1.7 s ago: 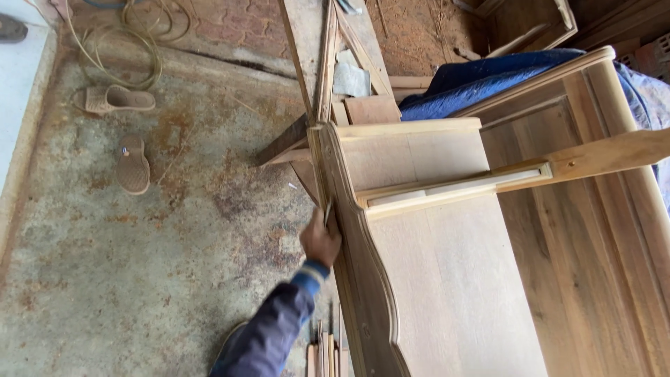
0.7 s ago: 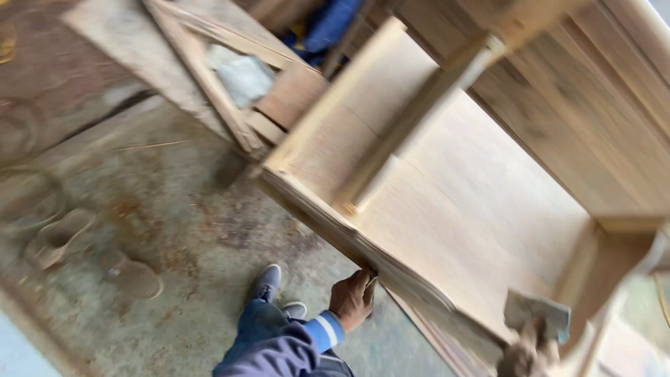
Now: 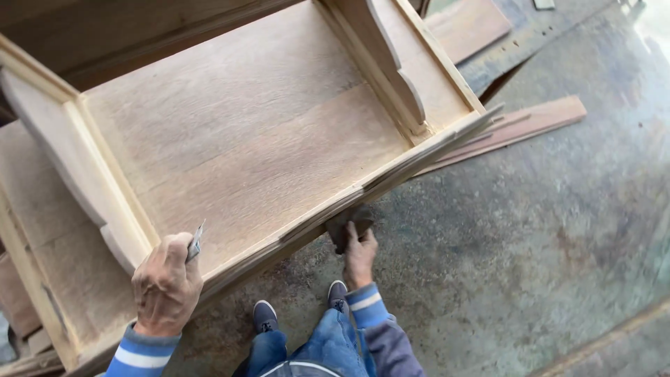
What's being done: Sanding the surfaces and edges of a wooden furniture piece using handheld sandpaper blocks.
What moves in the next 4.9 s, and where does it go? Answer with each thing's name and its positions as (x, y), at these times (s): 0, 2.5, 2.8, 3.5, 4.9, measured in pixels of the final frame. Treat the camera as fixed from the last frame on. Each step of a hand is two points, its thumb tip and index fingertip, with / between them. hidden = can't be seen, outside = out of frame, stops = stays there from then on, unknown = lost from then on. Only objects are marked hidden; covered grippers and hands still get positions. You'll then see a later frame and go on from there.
folded gray sandpaper with blue edge: (196, 242) hidden hidden (263, 262) (272, 258)
folded dark gray-green sandpaper: (351, 225) (443, 191) (381, 234) (350, 245) (376, 226)
right hand: (350, 225)/(350, 221) (437, 189)/(434, 187) (378, 228)/(373, 224) (347, 245)/(348, 236) (352, 237)/(362, 228)

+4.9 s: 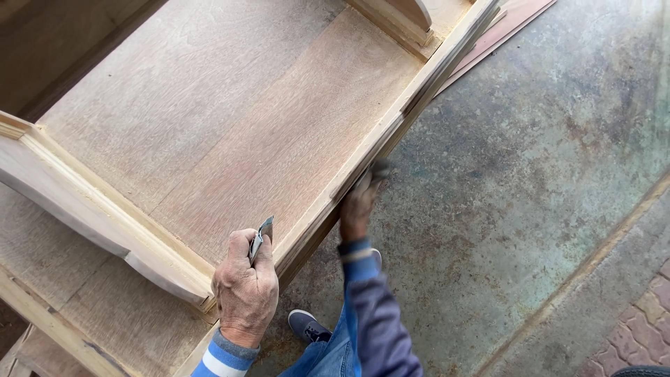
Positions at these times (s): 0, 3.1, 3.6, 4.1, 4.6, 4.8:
folded gray sandpaper with blue edge: (262, 238) hidden hidden hidden (274, 175) (277, 172)
folded dark gray-green sandpaper: (378, 171) (473, 76) (454, 110) (443, 134) (438, 121) (410, 144)
right hand: (355, 189)/(363, 178) (468, 78)/(448, 97) (459, 98)/(442, 101) (447, 123)/(430, 127) (441, 114)/(430, 123) (413, 139)/(394, 144)

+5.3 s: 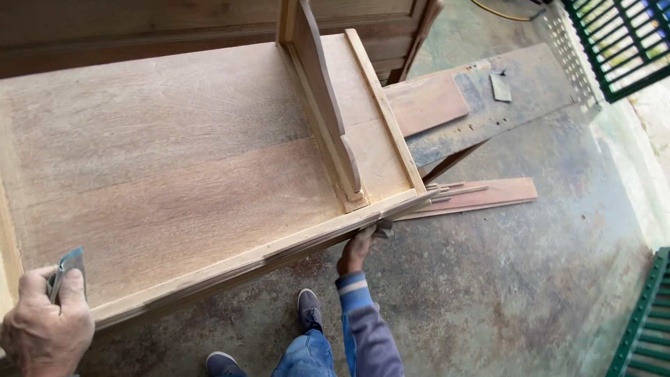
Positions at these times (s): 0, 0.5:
folded gray sandpaper with blue edge: (69, 272) outside
left hand: (74, 274)/(60, 288) outside
right hand: (371, 227)/(363, 226) (416, 173)/(403, 167)

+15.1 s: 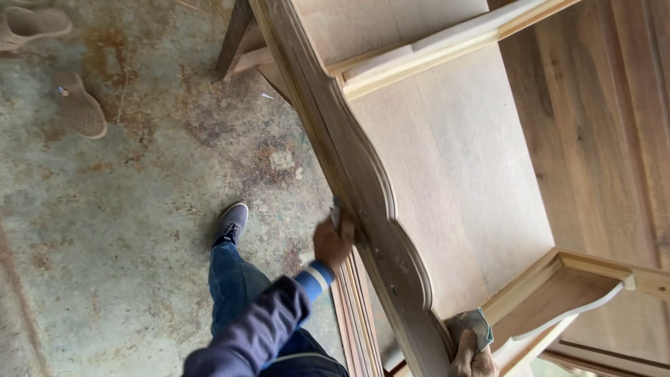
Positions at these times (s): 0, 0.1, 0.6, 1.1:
folded gray sandpaper with blue edge: (337, 213) (345, 232) (361, 253) (357, 255)
folded dark gray-green sandpaper: (470, 327) (469, 325) (462, 309) (457, 308)
left hand: (347, 216)/(346, 225) (358, 235)/(357, 241) (365, 253)/(366, 258) (362, 255)/(361, 258)
right hand: (471, 330)/(456, 319) (470, 325)/(456, 315) (463, 314)/(453, 308) (457, 312)/(445, 313)

